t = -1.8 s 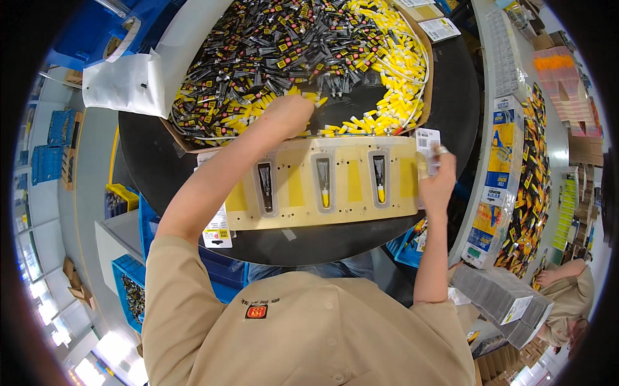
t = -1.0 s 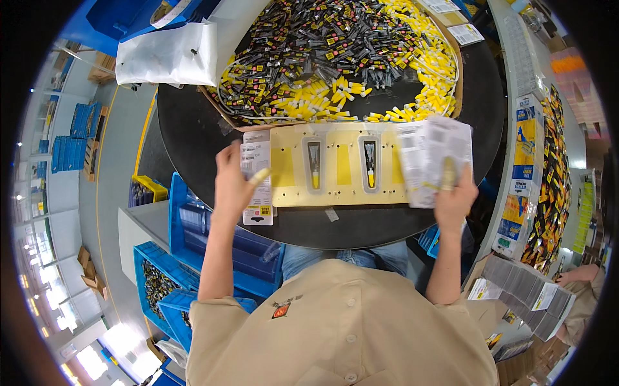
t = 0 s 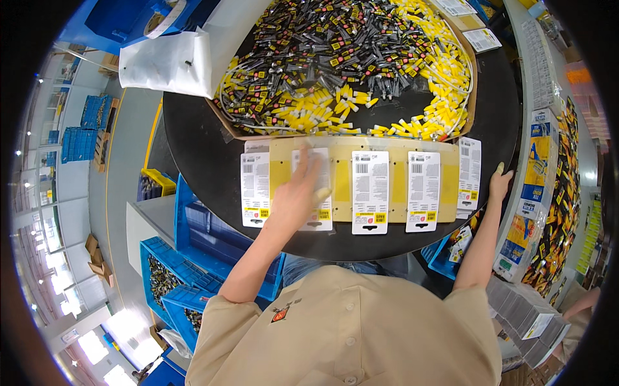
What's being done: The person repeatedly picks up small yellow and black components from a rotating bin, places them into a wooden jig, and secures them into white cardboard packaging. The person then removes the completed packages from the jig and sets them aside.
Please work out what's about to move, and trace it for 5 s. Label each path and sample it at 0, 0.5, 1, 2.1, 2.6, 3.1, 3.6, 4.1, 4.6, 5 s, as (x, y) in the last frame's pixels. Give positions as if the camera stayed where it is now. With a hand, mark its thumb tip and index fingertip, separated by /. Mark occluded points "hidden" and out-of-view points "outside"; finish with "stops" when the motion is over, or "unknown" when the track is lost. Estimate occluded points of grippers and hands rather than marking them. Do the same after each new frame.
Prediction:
white backing card: (312, 190) (241, 167) (241, 167) hidden hidden hidden hidden hidden hidden hidden
sealed glue package: hidden (484, 51) (484, 51) (484, 51) (523, 130) hidden hidden hidden hidden hidden
sealed glue package: hidden (469, 23) (469, 23) (379, 177) (523, 129) hidden hidden hidden hidden hidden
sealed glue package: hidden hidden (494, 93) (375, 177) (523, 129) hidden hidden hidden hidden hidden
stack of clear plastic blisters: hidden hidden (307, 216) (237, 200) (414, 187) (417, 177) (364, 176) (310, 178) hidden hidden
black glue tube: hidden hidden hidden hidden hidden hidden hidden (379, 59) (375, 162) (372, 167)
left hand: (324, 193)/(320, 161) (294, 182)/(295, 152) (311, 199)/(302, 173) (221, 176)/(216, 162) (417, 189)/(421, 151) (430, 176)/(415, 146) (379, 175)/(365, 146) (329, 167)/(309, 146) (322, 94)/(312, 80) (339, 79)/(327, 64)
right hand: (501, 163)/(502, 168) (451, 221)/(450, 221) (475, 208)/(483, 206) (377, 215)/(365, 200) (529, 159)/(529, 157) (401, 57)/(411, 47) (431, 156)/(433, 134) (377, 62)/(383, 53) (367, 160)/(383, 142) (395, 111)/(399, 102)

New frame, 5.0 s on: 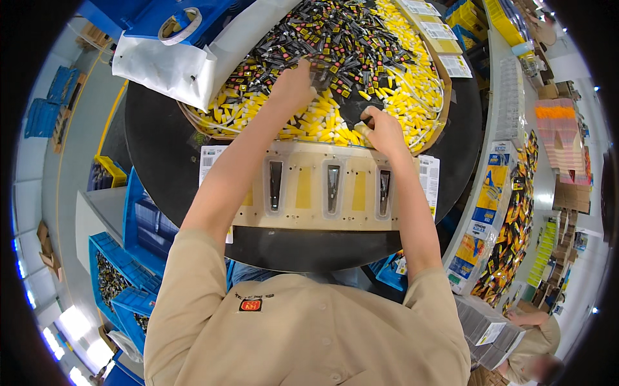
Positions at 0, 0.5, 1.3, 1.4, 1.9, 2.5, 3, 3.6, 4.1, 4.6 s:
white backing card: hidden hidden (213, 185) (213, 185) (213, 185) (211, 180) (265, 189) (203, 165) (203, 165) hidden
white backing card: hidden hidden (425, 188) (425, 187) (428, 187) (323, 197) (321, 199) (321, 199) (321, 199) hidden
white backing card: hidden hidden (426, 188) (426, 187) (437, 189) (348, 195) (371, 203) (371, 203) (371, 203) hidden
stack of clear plastic blisters: hidden hidden hidden hidden hidden hidden hidden hidden (246, 188) (220, 218)
black glue tube: (314, 75) (273, 182) (274, 180) (274, 180) (274, 180) (274, 180) hidden hidden hidden hidden
yellow nozzle cap: hidden (339, 177) (331, 203) (331, 203) (331, 203) hidden hidden hidden hidden hidden
yellow nozzle cap: hidden hidden hidden (320, 101) (276, 203) (270, 194) hidden hidden hidden hidden
left hand: (310, 90)/(302, 74) (279, 190)/(274, 176) (314, 105)/(321, 103) (308, 113)/(318, 109) (267, 202)/(272, 193) (206, 188)/(192, 169) (259, 198)/(255, 163) (252, 188)/(265, 153) (253, 174)/(241, 148) (222, 205)/(226, 195)
right hand: (359, 129)/(365, 120) (338, 173)/(343, 164) (424, 180)/(449, 170) (425, 181)/(445, 172) (441, 189)/(447, 185) (361, 188)/(374, 170) (417, 182)/(428, 165) (419, 227)/(416, 228) (413, 230)/(422, 226) (378, 245)/(384, 244)

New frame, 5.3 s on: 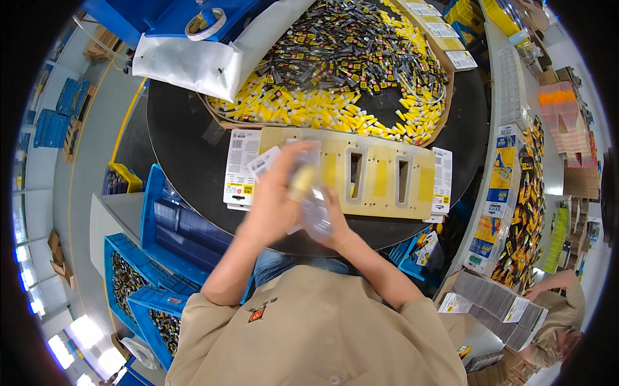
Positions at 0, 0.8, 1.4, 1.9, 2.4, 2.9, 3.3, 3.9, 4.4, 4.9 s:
white backing card: hidden hidden hidden hidden hidden hidden hidden (242, 165) (240, 164) (296, 179)
stack of clear plastic blisters: (314, 203) (395, 183) (347, 176) (283, 172) hidden hidden hidden hidden hidden hidden
black glue tube: hidden hidden (409, 160) (404, 175) stops
black glue tube: hidden hidden hidden (389, 88) (355, 169) stops
black glue tube: hidden hidden hidden hidden hidden (301, 138) (300, 164) (300, 164) (300, 164) hidden
yellow nozzle cap: hidden hidden hidden hidden hidden hidden hidden (381, 187) (400, 195) (400, 195)
yellow nozzle cap: hidden hidden hidden hidden hidden hidden hidden (297, 176) (292, 188) hidden
left hand: (309, 177)/(309, 145) (402, 190)/(394, 161) (359, 179)/(346, 149) (304, 164)/(287, 140) (331, 95)/(333, 85) (302, 139)/(296, 135) (314, 103)/(310, 100) (299, 167)/(294, 159) (238, 166)/(220, 153) (278, 179)/(271, 159)
right hand: (312, 211)/(307, 194) (395, 89)/(401, 84) (406, 158)/(408, 150) (386, 94)/(389, 88) (370, 141)/(375, 127) (394, 115)/(392, 109) (394, 112)/(394, 106) (377, 194)/(381, 180) (409, 205)/(413, 198) (450, 180)/(457, 173)

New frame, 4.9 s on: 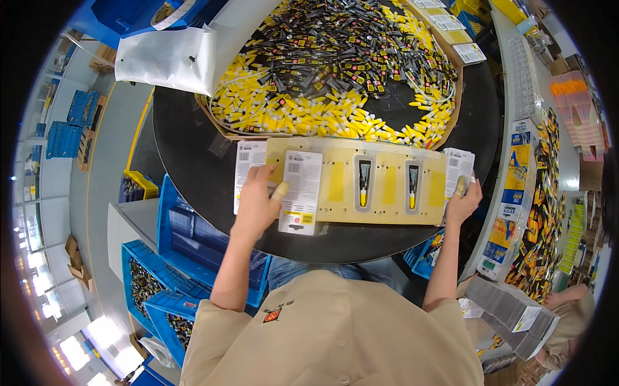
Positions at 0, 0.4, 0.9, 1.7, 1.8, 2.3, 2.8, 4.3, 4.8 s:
white backing card: hidden hidden hidden (508, 110) (508, 110) (508, 110) (345, 216) hidden hidden
white backing card: (301, 192) (308, 191) (305, 186) (192, 121) (192, 121) hidden hidden hidden hidden
white backing card: (458, 174) (359, 205) (215, 168) (215, 168) (215, 168) hidden hidden hidden hidden
white backing card: (460, 174) (381, 193) (396, 201) (396, 201) (396, 201) hidden hidden hidden hidden
stack of clear plastic blisters: hidden hidden hidden (280, 181) (305, 206) (268, 223) (228, 206) (363, 188) (341, 191)
black glue tube: hidden hidden hidden hidden hidden hidden hidden (422, 159) (417, 172)
left hand: (285, 190)/(277, 170) (314, 193)/(307, 157) (304, 184)/(300, 152) (289, 169)/(278, 136) (312, 190)/(306, 162) (272, 209)/(276, 204) (227, 187)/(229, 177) (374, 192)/(364, 160) (348, 188)/(333, 161)
right hand: (464, 182)/(471, 175) (393, 190)/(403, 172) (449, 178)/(459, 167) (391, 252)/(380, 255) (429, 231)/(424, 227) (434, 225)/(433, 225) (381, 229)/(375, 211) (425, 157)/(423, 148) (387, 96)/(394, 91)

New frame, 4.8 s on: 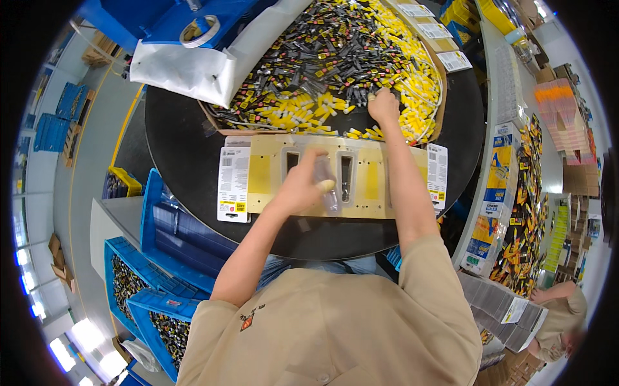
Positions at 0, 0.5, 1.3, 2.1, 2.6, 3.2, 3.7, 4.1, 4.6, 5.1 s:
white backing card: hidden hidden hidden (233, 181) (233, 181) (238, 188) (288, 186) (260, 175) (260, 175) hidden
white backing card: hidden hidden hidden (436, 170) (439, 174) (342, 190) (343, 192) (343, 192) (343, 192) hidden
white backing card: hidden hidden hidden (436, 170) (442, 174) (372, 186) (392, 191) (392, 191) (392, 191) hidden
stack of clear plastic blisters: (327, 185) (276, 177) hidden hidden hidden hidden hidden hidden hidden hidden
stack of clear plastic blisters: hidden hidden hidden hidden hidden hidden hidden hidden (261, 175) (260, 222)
black glue tube: (401, 166) (395, 178) (395, 178) (395, 178) (395, 178) hidden hidden hidden hidden hidden
black glue tube: (375, 94) (345, 172) (346, 172) (346, 172) (346, 172) hidden hidden hidden hidden hidden
yellow nozzle cap: hidden hidden (353, 150) (345, 194) (345, 194) hidden hidden hidden hidden hidden
left hand: (334, 183)/(320, 156) (291, 172)/(269, 146) (292, 147)/(287, 142) (343, 121)/(341, 118) (291, 196)/(284, 184) (230, 178)/(225, 171) (298, 201)/(295, 167) (305, 194)/(307, 161) (268, 159)/(261, 132) (265, 203)/(268, 200)
right hand: (373, 98)/(380, 94) (354, 160)/(351, 151) (358, 154)/(356, 146) (408, 189)/(417, 176) (445, 176)/(452, 167) (383, 182)/(393, 163) (447, 166)/(458, 161) (453, 196)/(448, 201) (393, 240)/(387, 236) (424, 218)/(422, 219)

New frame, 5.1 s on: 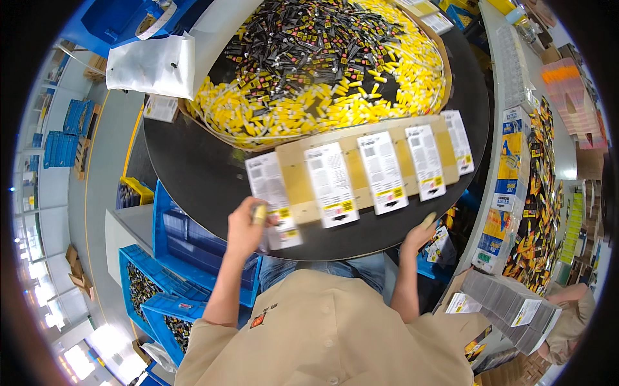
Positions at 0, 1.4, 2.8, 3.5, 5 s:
stack of clear plastic blisters: (261, 227) (389, 178) (273, 174) hidden hidden
black glue tube: hidden hidden (368, 67) (337, 166) (337, 166)
left hand: (265, 208)/(268, 205) (393, 185)/(395, 156) (287, 173)/(273, 147) (327, 82)/(317, 67) (336, 96)/(342, 88)
right hand: (433, 213)/(432, 214) (476, 88)/(477, 84) (379, 78)/(369, 72) (365, 101)/(361, 93) (361, 115)/(350, 108)

